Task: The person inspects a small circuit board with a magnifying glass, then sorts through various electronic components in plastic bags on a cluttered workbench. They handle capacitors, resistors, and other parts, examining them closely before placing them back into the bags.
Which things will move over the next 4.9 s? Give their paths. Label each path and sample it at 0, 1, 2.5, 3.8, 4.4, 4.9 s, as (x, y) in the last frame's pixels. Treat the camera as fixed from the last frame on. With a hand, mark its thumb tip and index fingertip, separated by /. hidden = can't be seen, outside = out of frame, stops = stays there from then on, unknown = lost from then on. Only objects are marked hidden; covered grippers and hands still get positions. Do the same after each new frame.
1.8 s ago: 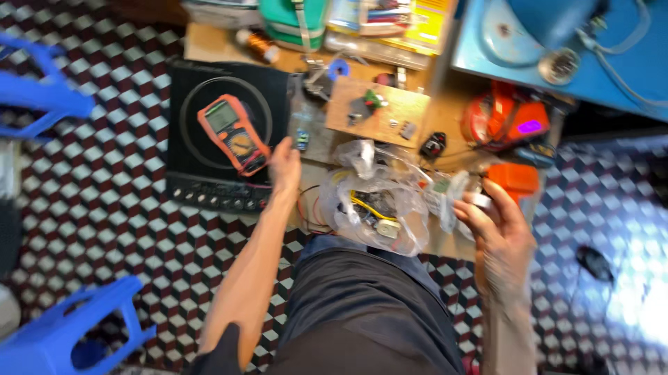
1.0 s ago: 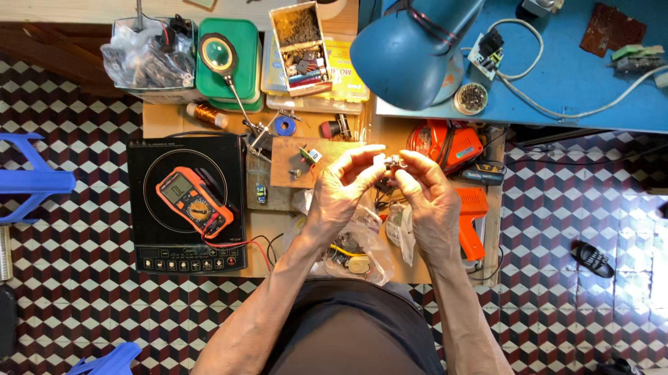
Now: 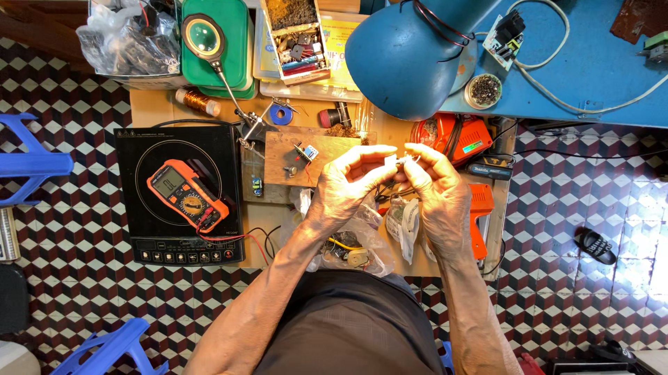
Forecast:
small white and metal electronic component: (399, 160) (393, 166) (449, 222) (403, 223) hidden hidden
small white printed plastic bag: (404, 224) (404, 224) (404, 224) (409, 205) (410, 226) (401, 233)
small dark metal potentiometer: (290, 171) (290, 171) (290, 171) (290, 171) (290, 171) (278, 158)
left hand: (387, 171)/(391, 152) (380, 180)/(385, 162) (432, 223)/(440, 214) (402, 224)/(395, 221) (287, 191)/(278, 181) (285, 164)/(280, 154)
right hand: (410, 167)/(407, 150) (403, 177)/(403, 157) (460, 227)/(457, 211) (405, 213)/(400, 213) (419, 237)/(419, 224) (402, 252)/(400, 236)

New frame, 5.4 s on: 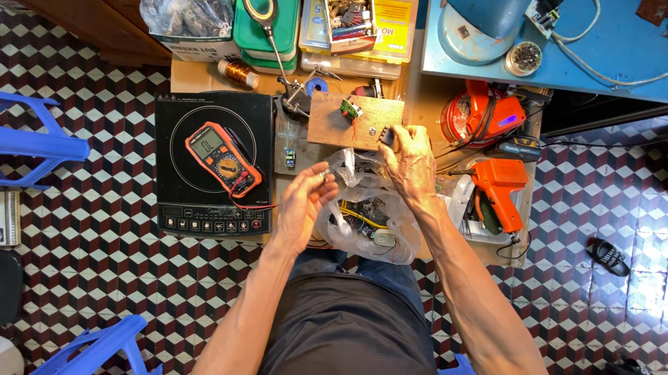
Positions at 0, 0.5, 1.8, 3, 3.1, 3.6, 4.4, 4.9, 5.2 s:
small white printed plastic bag: (449, 195) (449, 195) (433, 198) (373, 230) (370, 225) (363, 228) (363, 228) hidden hidden
small clear plastic bag of dark components: (357, 167) (357, 167) (357, 167) (357, 167) (357, 167) (374, 175) (396, 199) (354, 223) (353, 214)
left hand: (318, 176)/(326, 166) (323, 181)/(329, 181) (317, 222)/(308, 222) (338, 237)/(324, 244) (341, 242)/(328, 248) (363, 187)/(338, 182) (352, 236)/(322, 213) (334, 222)/(328, 229) (330, 240)/(323, 245)
right hand: (382, 147)/(394, 126) (381, 141)/(386, 127) (433, 212)/(455, 205) (384, 228)/(376, 225) (366, 217)/(354, 218) (411, 188)/(411, 189) (426, 218)/(420, 216) (346, 231)/(345, 229) (326, 207)/(328, 193)

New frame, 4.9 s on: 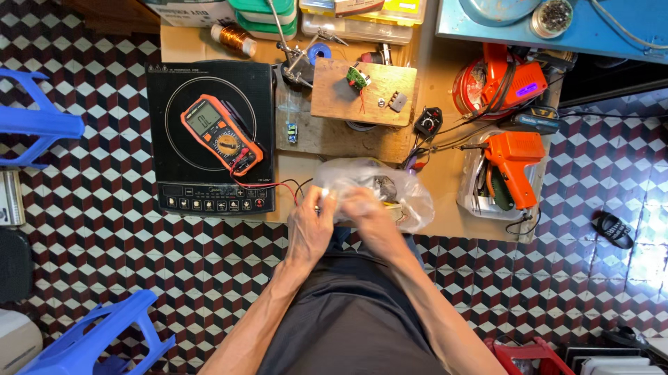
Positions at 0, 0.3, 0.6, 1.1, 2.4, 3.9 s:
small clear plastic bag of dark components: (355, 196) (354, 185) (369, 190) stops
tangled bundle of copper wire: (405, 105) (405, 105) (405, 105) (405, 105) (446, 127) (424, 33)
left hand: (334, 196)/(328, 203) (330, 215)/(323, 220) (341, 201)/(334, 199) (351, 157)/(360, 156) (339, 91)/(324, 56) (430, 43)/(430, 26)
right hand: (347, 204)/(345, 202) (325, 179)/(326, 164) (392, 207)/(423, 183) (444, 163)/(449, 146) (436, 156)/(450, 129) (480, 60)/(480, 44)

